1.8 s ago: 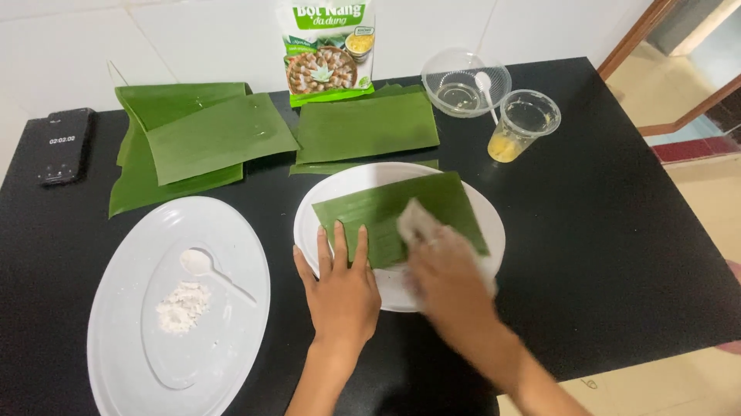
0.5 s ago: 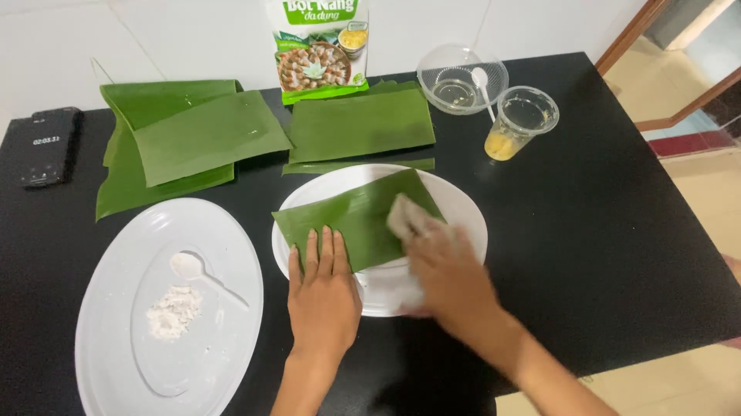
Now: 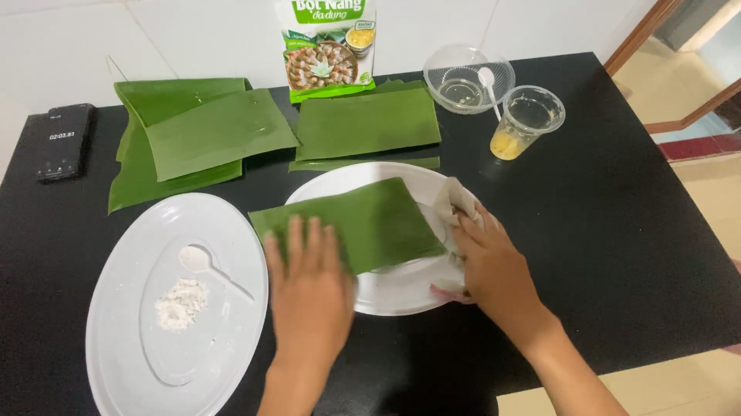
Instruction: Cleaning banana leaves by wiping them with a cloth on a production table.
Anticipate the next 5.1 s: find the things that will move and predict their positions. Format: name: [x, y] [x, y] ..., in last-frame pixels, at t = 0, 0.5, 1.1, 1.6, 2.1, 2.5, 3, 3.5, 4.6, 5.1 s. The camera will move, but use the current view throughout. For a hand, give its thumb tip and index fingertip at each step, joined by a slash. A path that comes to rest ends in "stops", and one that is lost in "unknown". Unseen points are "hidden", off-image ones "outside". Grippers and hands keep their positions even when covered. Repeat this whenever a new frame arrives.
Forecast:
green banana leaf piece: [347, 229] [363, 229] [363, 233] [376, 226] [378, 226] [380, 243] [364, 232] [370, 266] [359, 270] [360, 260]
off-white wiping cloth: [456, 220] [392, 219] [453, 210] [484, 210] [463, 199] [498, 205] [509, 221] [443, 202] [411, 219] [389, 234]
left hand: [348, 273]/[330, 232] [362, 284]/[385, 252] [363, 284]/[382, 250] [392, 256]/[382, 232] [400, 247]/[387, 213] [375, 231]/[343, 204] [355, 280]/[362, 304] [391, 281]/[377, 242] [389, 280]/[371, 242] [384, 280]/[368, 239]
right hand: [428, 289]/[450, 219] [418, 251]/[397, 229] [465, 242]/[447, 224] [499, 232]/[472, 208] [470, 224]/[461, 219] [512, 224]/[482, 202] [525, 244]/[499, 211] [457, 248]/[427, 211] [421, 264]/[401, 220] [404, 271]/[381, 242]

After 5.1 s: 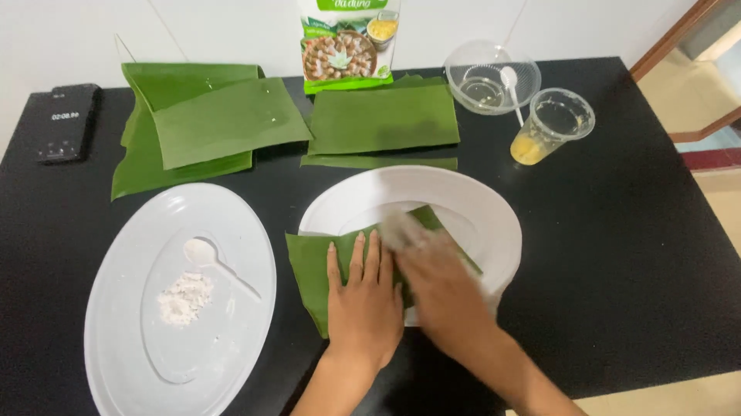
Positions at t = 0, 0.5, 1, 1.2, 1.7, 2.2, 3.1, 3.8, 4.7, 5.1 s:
green banana leaf piece: [376, 263] [364, 252] [364, 248] [362, 252] [363, 255] [373, 272] [416, 260] [421, 252] [436, 246] [430, 253]
off-white wiping cloth: [408, 237] [406, 241] [420, 251] [470, 238] [481, 238] [570, 244] [601, 306] [451, 249] [366, 240] [396, 229]
white oval plate: [410, 245] [410, 245] [410, 245] [410, 245] [410, 245] [410, 245] [410, 245] [410, 245] [409, 261] [406, 262]
left hand: [400, 284]/[386, 241] [398, 266]/[383, 227] [391, 261]/[376, 224] [391, 262]/[376, 225] [391, 264]/[377, 228] [451, 311]/[430, 255] [355, 261]/[331, 235] [372, 286]/[366, 248] [385, 303]/[381, 285] [381, 303]/[375, 275]
right hand: [422, 277]/[399, 245] [433, 290]/[406, 257] [423, 293]/[408, 276] [463, 286]/[454, 266] [484, 280]/[469, 262] [581, 281]/[562, 235] [627, 315]/[614, 270] [467, 261]/[453, 222] [390, 279]/[354, 251] [398, 296]/[379, 237]

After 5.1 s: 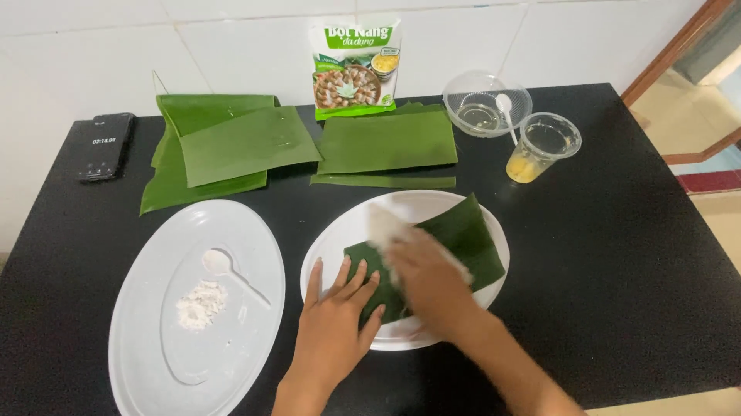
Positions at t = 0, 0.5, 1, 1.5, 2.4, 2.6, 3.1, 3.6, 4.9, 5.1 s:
green banana leaf piece: [426, 260] [426, 258] [426, 257] [398, 271] [417, 254] [412, 257] [414, 255] [416, 254] [422, 234] [423, 237]
off-white wiping cloth: [396, 240] [394, 238] [397, 241] [385, 255] [410, 237] [470, 231] [431, 234] [419, 226] [392, 256] [436, 236]
white oval plate: [404, 269] [404, 269] [405, 269] [384, 281] [422, 261] stops
left hand: [381, 307]/[376, 282] [380, 309]/[377, 280] [382, 309]/[376, 280] [357, 318]/[346, 283] [374, 282]/[379, 242] [379, 281]/[379, 243] [376, 285]/[381, 242] [386, 281]/[380, 242] [386, 275]/[375, 260] [390, 270]/[372, 231]
right hand: [398, 304]/[381, 247] [415, 277]/[385, 248] [407, 279]/[384, 246] [402, 281]/[375, 255] [412, 271]/[399, 236] [465, 264]/[458, 215] [425, 259]/[417, 223] [426, 257]/[407, 225] [410, 297]/[392, 277] [443, 273]/[425, 235]

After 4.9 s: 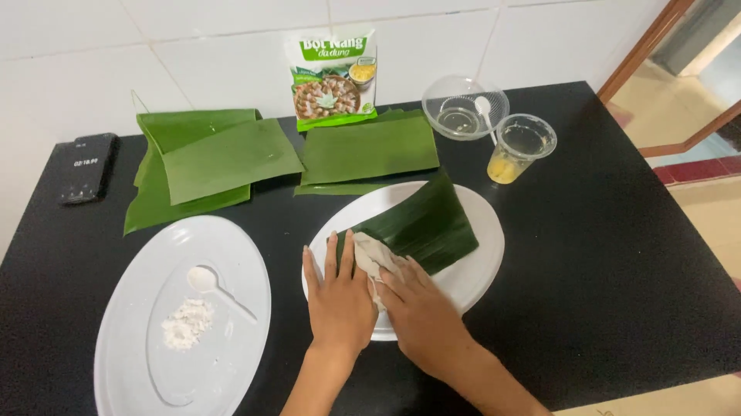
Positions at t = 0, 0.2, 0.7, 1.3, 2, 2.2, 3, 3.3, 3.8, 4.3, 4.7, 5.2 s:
green banana leaf piece: [405, 237] [405, 241] [407, 240] [424, 230] [427, 224] [430, 222] [429, 231] [429, 229] [420, 238] [413, 260] [409, 282] [359, 193]
off-white wiping cloth: [375, 261] [418, 238] [400, 217] [374, 250] [368, 272] [363, 250] [369, 258] [365, 252] [490, 225] [550, 233] [552, 233] [501, 243]
left hand: [371, 280]/[361, 266] [374, 275]/[355, 237] [374, 282]/[352, 243] [366, 267]/[359, 236] [358, 285]/[351, 265] [361, 287]/[349, 256] [386, 308]/[354, 251] [382, 310]/[361, 279] [384, 310]/[360, 267] [378, 354]/[367, 316] [349, 346]/[347, 347] [275, 242]/[280, 229]
right hand: [395, 301]/[377, 282] [427, 275]/[407, 238] [423, 252]/[399, 229] [394, 284]/[375, 263] [387, 286]/[371, 296] [375, 277]/[358, 257] [385, 283]/[365, 271] [380, 286]/[357, 261] [486, 278]/[487, 230] [555, 258]/[541, 233] [555, 257]/[544, 233] [517, 240]/[512, 225]

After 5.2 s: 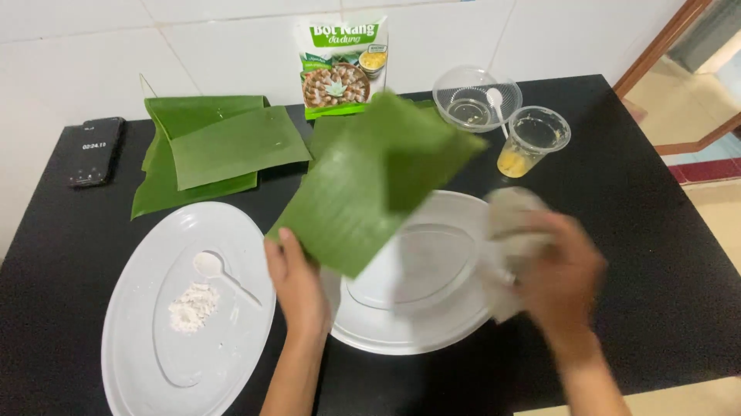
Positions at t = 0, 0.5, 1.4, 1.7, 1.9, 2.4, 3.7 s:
green banana leaf piece: [370, 185] [373, 192] [415, 211] [417, 211] [376, 170] [397, 200] [377, 143]
off-white wiping cloth: [514, 240] [374, 274] [528, 248] [372, 283] [414, 246] [519, 227] [599, 315]
white oval plate: [417, 272] [411, 257] [408, 258] [411, 260] [411, 249] stops
left hand: [286, 232]/[290, 219] [305, 201]/[322, 197] [342, 208]/[343, 226] [334, 204]/[333, 207] [327, 209]/[339, 228] [318, 204]/[331, 211] [226, 166]/[155, 162]
right hand: [531, 238]/[527, 222] [360, 278]/[352, 282] [549, 269]/[528, 276] [380, 322]/[352, 303] [416, 279]/[401, 253] [525, 242]/[508, 223] [627, 309]/[625, 292]

